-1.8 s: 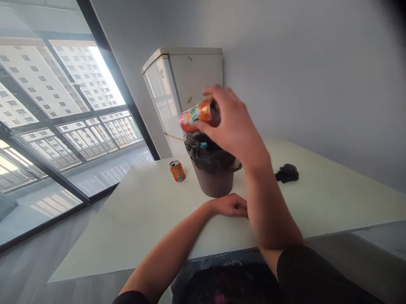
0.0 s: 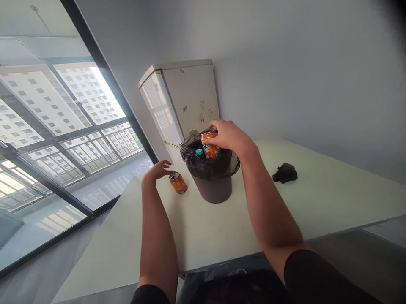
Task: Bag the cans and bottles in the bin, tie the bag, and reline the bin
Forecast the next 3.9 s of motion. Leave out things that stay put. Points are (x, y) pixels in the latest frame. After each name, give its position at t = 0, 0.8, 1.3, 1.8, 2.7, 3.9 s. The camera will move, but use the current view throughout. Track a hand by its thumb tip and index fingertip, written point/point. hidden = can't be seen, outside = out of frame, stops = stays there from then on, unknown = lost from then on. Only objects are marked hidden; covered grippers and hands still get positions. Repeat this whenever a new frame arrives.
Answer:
orange soda can: (178, 183) (172, 168) (150, 137) (181, 138) (203, 144) (210, 152)
left hand: (176, 174)/(173, 167) (173, 168)/(168, 161) (143, 139)/(135, 128) (174, 138)/(168, 124) (189, 152)/(183, 163) (175, 150)/(173, 158)
right hand: (205, 142)/(208, 132) (206, 139)/(207, 132) (179, 151)/(177, 135) (189, 152)/(183, 133) (205, 153)/(203, 138) (222, 134)/(230, 136)

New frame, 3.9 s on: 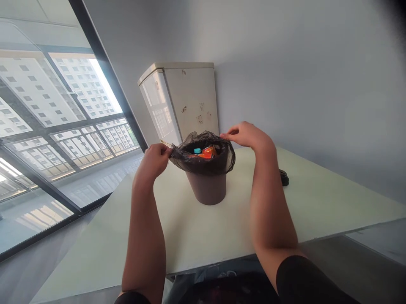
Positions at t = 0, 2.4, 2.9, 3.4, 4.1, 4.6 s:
filled black trash bag: (204, 155) (206, 146) (203, 147) (200, 142) (199, 150) (201, 151)
left hand: (172, 150)/(170, 158) (180, 149)/(189, 162) (179, 143)/(185, 147) (150, 128)/(169, 123) (155, 128)/(164, 134) (178, 130)/(176, 127)
right hand: (220, 137)/(227, 140) (230, 160)/(219, 148) (219, 139)/(214, 140) (224, 116)/(211, 120) (219, 115)/(226, 124) (200, 126)/(204, 133)

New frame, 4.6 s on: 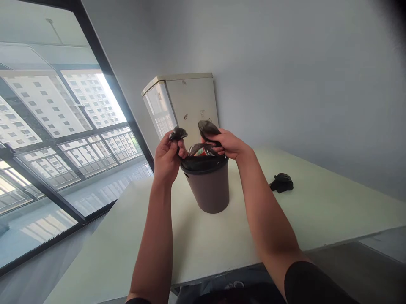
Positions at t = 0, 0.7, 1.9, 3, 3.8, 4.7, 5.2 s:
left hand: (181, 138)/(179, 136) (208, 151)/(206, 151) (195, 146)/(198, 150) (192, 152)/(188, 150) (182, 158)/(186, 161) (193, 149)/(193, 149) (178, 143)/(172, 138)
right hand: (201, 134)/(206, 140) (201, 162)/(204, 166) (197, 148)/(201, 140) (205, 145)/(213, 153) (222, 149)/(229, 148) (198, 163)/(198, 158) (194, 135)/(196, 137)

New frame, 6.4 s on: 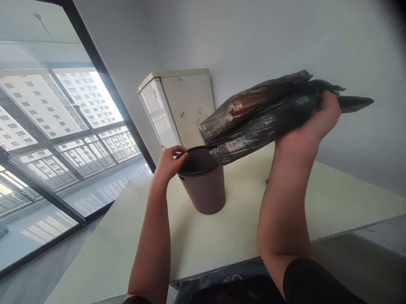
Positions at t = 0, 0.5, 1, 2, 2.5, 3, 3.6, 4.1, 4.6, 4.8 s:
filled black trash bag: (263, 117) (269, 145) (244, 171) stops
empty black bin liner: (279, 180) (279, 180) (279, 180) (279, 180) (279, 187) (261, 166) (205, 137) (190, 134) (207, 114) (205, 117)
left hand: (188, 154)/(188, 154) (190, 163)/(189, 163) (192, 166)/(189, 165) (192, 166)/(189, 165) (187, 157)/(190, 156) (204, 164)/(204, 147) (173, 138)/(176, 143) (112, 136)/(123, 150) unknown
right hand: (321, 91)/(325, 84) (345, 87)/(349, 80) (268, 139)/(269, 139) (311, 169)/(318, 173) (276, 178)/(279, 172) (255, 170)/(254, 164) (218, 103)/(218, 113) (228, 117)/(231, 122) (252, 94)/(231, 93) (231, 106)/(219, 95)

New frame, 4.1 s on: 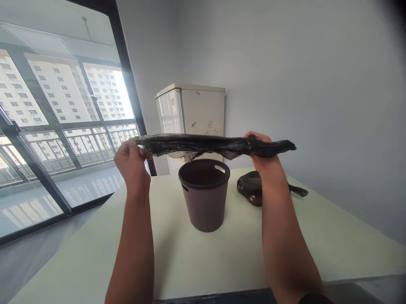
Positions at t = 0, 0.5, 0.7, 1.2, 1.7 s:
empty black bin liner: (206, 146) (234, 133) (229, 134) (232, 143) (214, 160)
right hand: (244, 137)/(246, 143) (274, 123)/(254, 117) (254, 130)/(242, 117) (234, 135)/(257, 107) (218, 139)/(215, 149)

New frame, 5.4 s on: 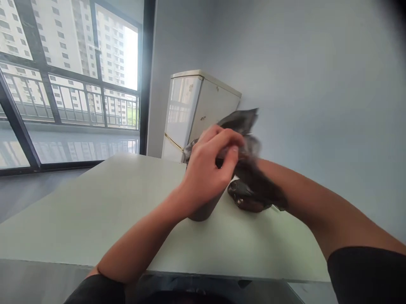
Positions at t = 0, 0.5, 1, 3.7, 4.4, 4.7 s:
empty black bin liner: (244, 152) (215, 165) (207, 160) (212, 175) (239, 171) (231, 143)
mauve plastic waste bin: (203, 209) (203, 209) (203, 209) (209, 194) (227, 186) (227, 156)
left hand: (238, 150)/(248, 151) (211, 164)/(213, 165) (179, 169)/(183, 167) unknown

